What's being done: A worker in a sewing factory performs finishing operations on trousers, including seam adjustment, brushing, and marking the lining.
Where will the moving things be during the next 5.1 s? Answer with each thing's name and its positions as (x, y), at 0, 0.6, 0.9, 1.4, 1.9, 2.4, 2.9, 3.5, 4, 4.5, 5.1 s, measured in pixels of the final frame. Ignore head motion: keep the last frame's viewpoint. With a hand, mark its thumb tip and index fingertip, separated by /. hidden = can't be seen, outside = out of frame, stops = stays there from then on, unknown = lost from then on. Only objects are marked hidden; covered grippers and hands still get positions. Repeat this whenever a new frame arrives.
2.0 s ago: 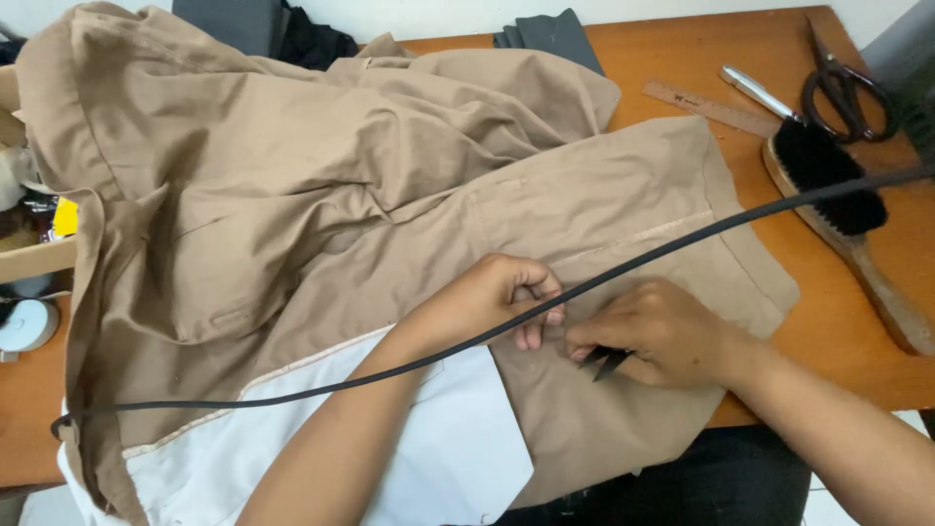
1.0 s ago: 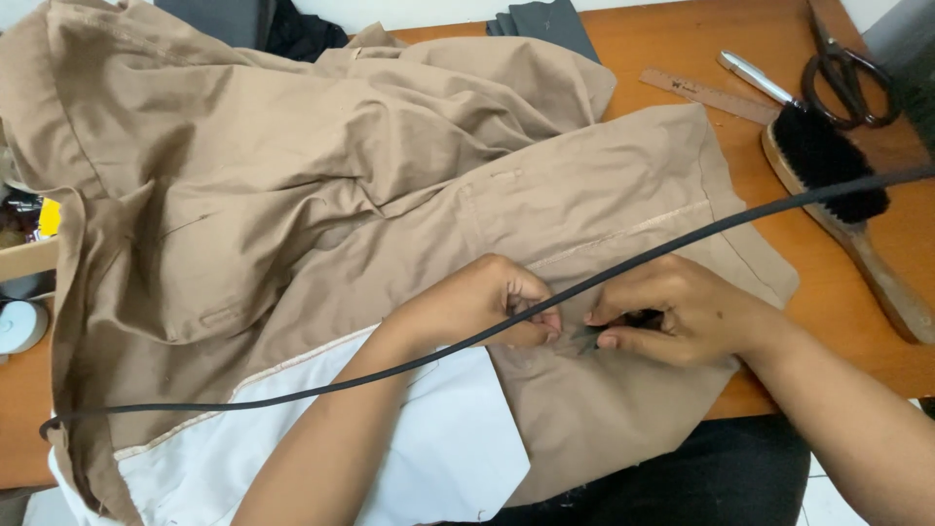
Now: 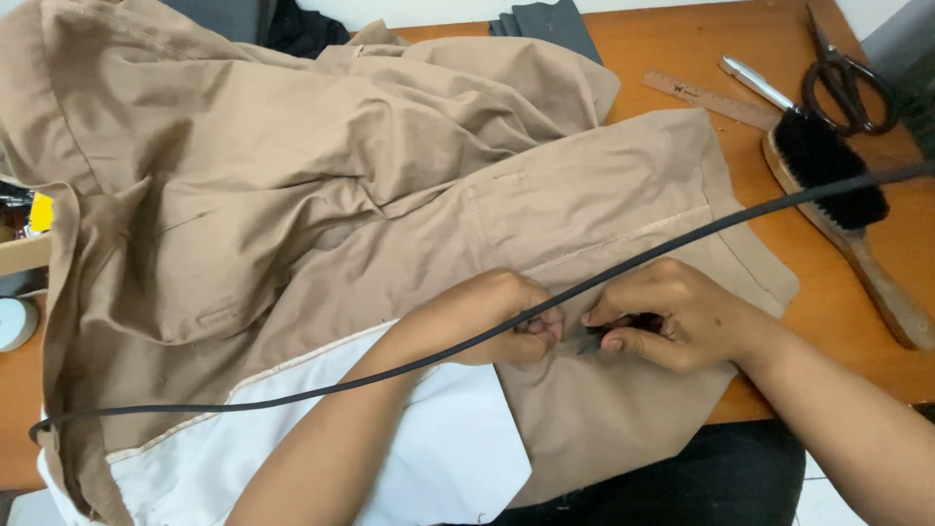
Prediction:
tan trousers with white pocket lining: (377, 244) (384, 245) (382, 245) (385, 245) (385, 246) (386, 245) (385, 244) (384, 245) (389, 249) (386, 247) (387, 260)
small black thread snips: (617, 326) (594, 337) (606, 335) (632, 355) (628, 334) (613, 330) (608, 334) (606, 331) (629, 302) (692, 204) (660, 328)
left hand: (542, 349)/(549, 346) (541, 343)/(561, 339) (540, 351)/(562, 340) (572, 361)/(591, 351) (565, 356)/(577, 355) (557, 355)/(561, 355) (560, 348)/(562, 355) (562, 334)/(563, 344) (527, 234)/(518, 273) (595, 341)/(557, 301) (573, 325)/(573, 325)
right hand: (594, 335)/(590, 335) (585, 335)/(572, 339) (593, 330)/(580, 338) (599, 386)/(614, 367) (607, 349)/(595, 349) (591, 337)/(609, 349) (580, 341)/(609, 349) (580, 338)/(613, 349) (591, 323)/(569, 282) (662, 193)/(675, 187) (922, 202)/(917, 164)

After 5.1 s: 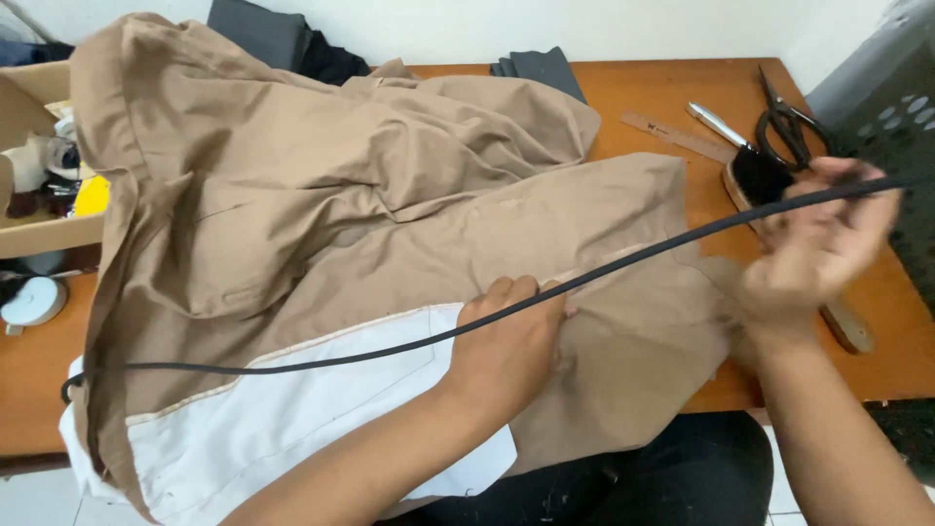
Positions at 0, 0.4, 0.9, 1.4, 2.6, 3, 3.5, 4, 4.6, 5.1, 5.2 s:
tan trousers with white pocket lining: (394, 245) (398, 254) (410, 266) (403, 290) (379, 318) (379, 325) (395, 308) (400, 305) (393, 337) (391, 329) (392, 320)
small black thread snips: (628, 316) (603, 400) (625, 480) outside outside outside outside (641, 473) (606, 492) (718, 442) (739, 432)
wooden brush with black bristles: (774, 205) (774, 205) (774, 205) (774, 205) (774, 205) (774, 205) (774, 205) (774, 205) (774, 205) (774, 205) (784, 237)
left hand: (553, 311)/(553, 310) (565, 351)/(544, 324) (545, 432)/(536, 360) outside/(537, 472) outside/(489, 483) outside/(494, 498) (504, 525)/(462, 457) outside/(529, 508) (499, 507)/(489, 444) (443, 442)/(454, 385) (426, 429)/(449, 375)
right hand: (816, 198)/(816, 173) (564, 380)/(599, 383) (584, 434)/(622, 470) (588, 503)/outside outside/(534, 525) outside/(536, 524) outside/(580, 489) (588, 431)/(636, 490) (581, 449)/(584, 464) (820, 297)/(884, 269) (801, 285)/(848, 262)

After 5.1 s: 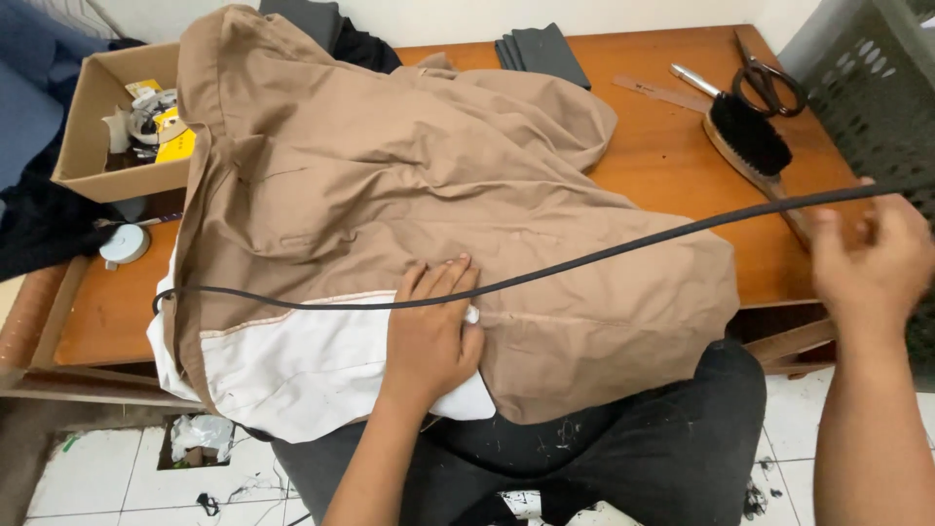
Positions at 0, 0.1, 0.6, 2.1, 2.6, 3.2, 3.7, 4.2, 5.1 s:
tan trousers with white pocket lining: (424, 231) (424, 227) (422, 224) (426, 228) (426, 217) (435, 220) (434, 217) (436, 217) (418, 212)
small black thread snips: (698, 306) (716, 297) (806, 255) (729, 358) (689, 348) (645, 336) (682, 343) (669, 356) (632, 143)
wooden brush with black bristles: (760, 167) (763, 168) (735, 199) (684, 304) (755, 232) stops
left hand: (470, 323)/(478, 275) (455, 316)/(473, 269) (473, 345)/(474, 286) (492, 309)/(489, 290) (538, 304)/(538, 308) (471, 267)/(483, 296) (544, 328)/(546, 293) (543, 330)/(537, 309) (349, 301)/(363, 270)
right hand: (793, 211)/(846, 180) (777, 206)/(818, 182) (741, 257)/(769, 283) (679, 340)/(706, 370) (766, 278)/(791, 296) (637, 330)/(637, 320) (651, 319)/(652, 309) (656, 317)/(652, 319) (653, 146)/(630, 132)

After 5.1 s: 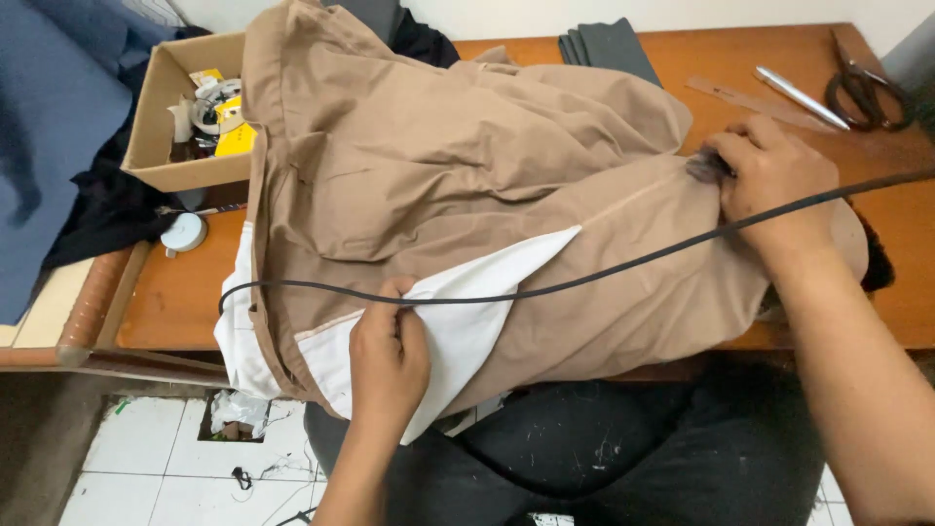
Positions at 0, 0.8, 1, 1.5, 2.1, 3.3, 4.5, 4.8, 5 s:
tan trousers with white pocket lining: (475, 226) (476, 201) (478, 195) (483, 195) (482, 187) (481, 175) stops
small black thread snips: (711, 162) (554, 194) (574, 191) (577, 185) (563, 169) (583, 189) (500, 224) stops
left hand: (402, 317)/(417, 285) (446, 292)/(413, 234) (362, 356)/(342, 319) (423, 280)/(409, 255) (536, 261)/(527, 250) (475, 234)/(486, 241) (468, 228)/(479, 228) stops
right hand: (736, 166)/(710, 150) (532, 199)/(532, 181) (541, 190)/(537, 186) (553, 174)/(558, 189) (541, 173)/(556, 188) (530, 195)/(533, 176) (502, 233)/(504, 214) (505, 235)/(505, 224) (510, 232)/(503, 214)

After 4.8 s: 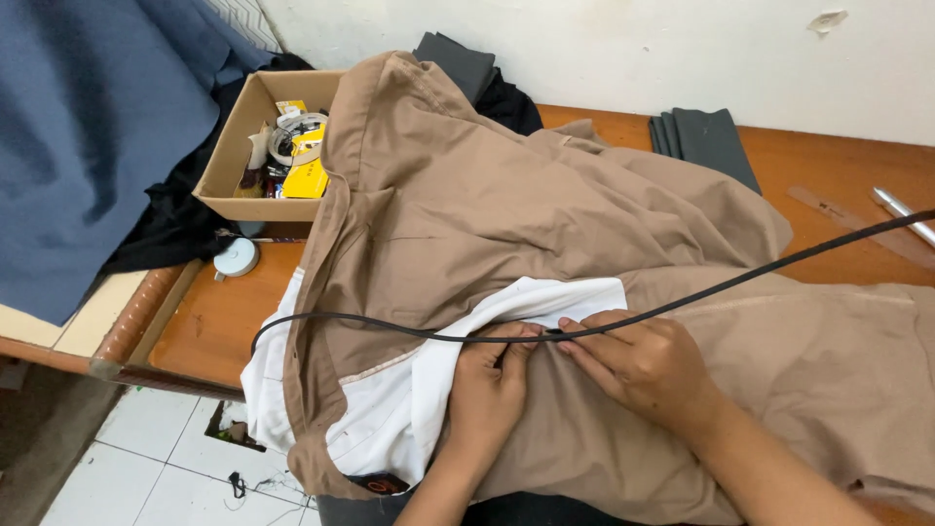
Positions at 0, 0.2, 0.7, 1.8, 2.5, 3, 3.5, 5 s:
small black thread snips: (558, 333) (559, 331) (557, 333) (610, 328) (594, 426) (602, 410) (599, 400) (571, 411)
left hand: (528, 332)/(542, 330) (528, 334)/(542, 328) (532, 339)/(542, 329) (518, 328)/(528, 345) (489, 325)/(483, 325) (517, 358)/(522, 352) (518, 348)/(522, 360) (470, 321)/(473, 320)
right hand: (568, 344)/(570, 331) (574, 340)/(569, 320) (565, 342)/(563, 323) (578, 344)/(594, 304) (544, 419)/(541, 413) (545, 417)/(598, 415) (543, 415)/(603, 405) (531, 401)/(519, 393)

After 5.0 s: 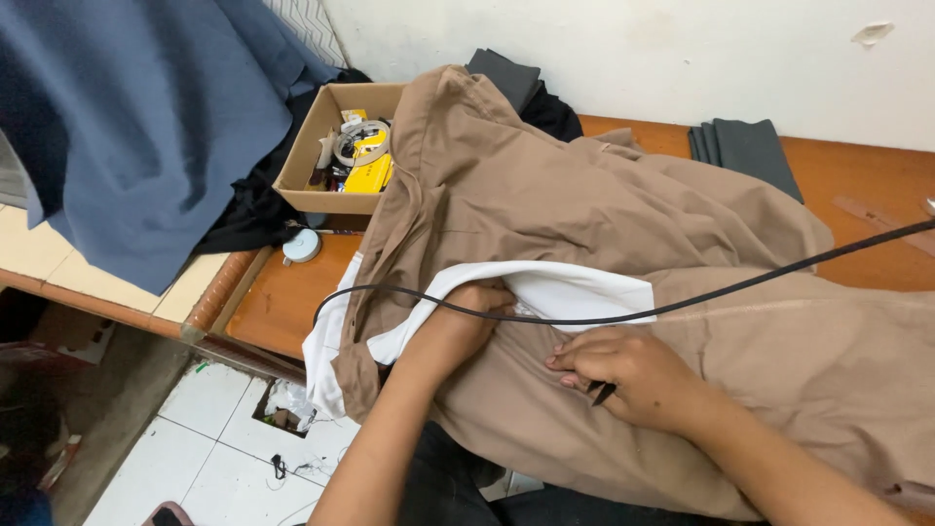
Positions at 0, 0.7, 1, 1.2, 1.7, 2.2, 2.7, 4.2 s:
small black thread snips: (602, 392) (601, 363) (568, 297) (579, 309) (583, 311) (584, 310) (585, 308) (577, 308)
left hand: (510, 308)/(512, 309) (512, 307)/(520, 305) (506, 310)/(523, 299) (513, 310)/(523, 305) (521, 311)/(521, 329) (512, 306)/(511, 310) (522, 312)/(523, 329) (519, 301)/(524, 311)
right hand: (564, 380)/(554, 374) (560, 357)/(595, 366) (548, 302)/(569, 305) (548, 304)/(582, 315) (552, 305)/(590, 322) (545, 297)/(584, 317) (549, 297)/(580, 313) (549, 301)/(575, 314)

